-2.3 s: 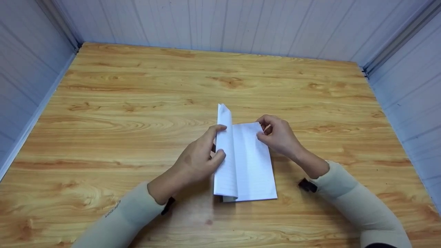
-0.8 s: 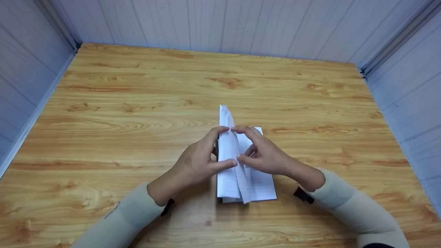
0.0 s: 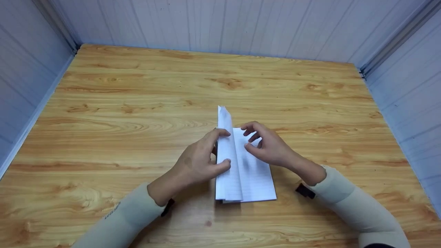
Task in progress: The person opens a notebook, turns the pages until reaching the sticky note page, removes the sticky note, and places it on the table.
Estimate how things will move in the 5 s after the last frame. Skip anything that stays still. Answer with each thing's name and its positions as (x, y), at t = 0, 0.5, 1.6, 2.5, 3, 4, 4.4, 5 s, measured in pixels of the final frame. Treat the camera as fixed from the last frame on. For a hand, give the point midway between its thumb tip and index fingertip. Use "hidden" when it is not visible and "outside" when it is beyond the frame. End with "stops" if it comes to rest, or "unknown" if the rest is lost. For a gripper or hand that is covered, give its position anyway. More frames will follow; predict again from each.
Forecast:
right hand: (241, 136) (249, 135) (250, 136) (252, 126) (251, 125) (239, 135) (233, 141) (239, 143)

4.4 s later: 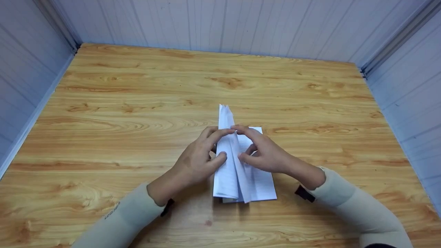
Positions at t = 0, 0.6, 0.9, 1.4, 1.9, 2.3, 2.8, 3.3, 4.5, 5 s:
right hand: (233, 140) (239, 142) (244, 139) (249, 137) (251, 137) (251, 135) (252, 127) (253, 131) (244, 137) (238, 140)

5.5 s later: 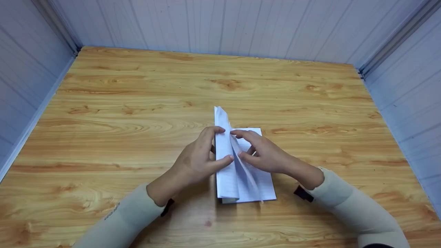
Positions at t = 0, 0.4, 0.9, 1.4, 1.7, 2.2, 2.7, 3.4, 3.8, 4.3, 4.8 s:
right hand: (232, 142) (231, 141) (230, 141) (232, 140) (239, 139) (246, 137) (250, 137) (250, 137) (248, 138) (249, 129) (255, 123)

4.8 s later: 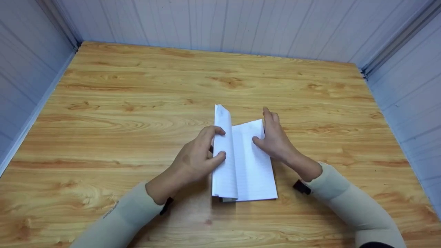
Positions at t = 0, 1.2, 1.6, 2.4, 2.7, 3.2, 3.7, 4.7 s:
left hand: (222, 141) (221, 140) (226, 142) (229, 141) (229, 146) (229, 145) (226, 143) (222, 140)
right hand: (256, 121) (239, 131) (235, 137) (230, 140) (234, 140) (242, 137) (248, 137) (249, 138)

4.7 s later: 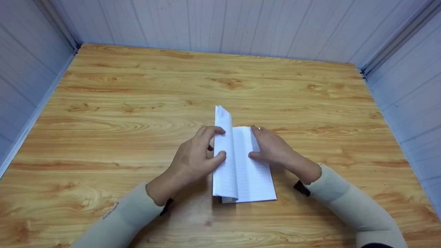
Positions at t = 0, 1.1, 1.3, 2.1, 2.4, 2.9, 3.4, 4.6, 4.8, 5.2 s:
right hand: (249, 139) (247, 142) (246, 142) (243, 130) (242, 129) (235, 137) (230, 138) (240, 137) (243, 138) (248, 141)

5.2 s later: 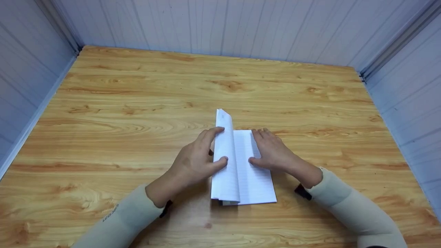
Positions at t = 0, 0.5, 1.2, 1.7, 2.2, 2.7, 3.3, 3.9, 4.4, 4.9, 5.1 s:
right hand: (249, 143) (250, 143) (246, 143) (253, 129) (249, 133) (238, 137) (236, 139) (249, 143) (250, 143) (248, 139) (251, 133)

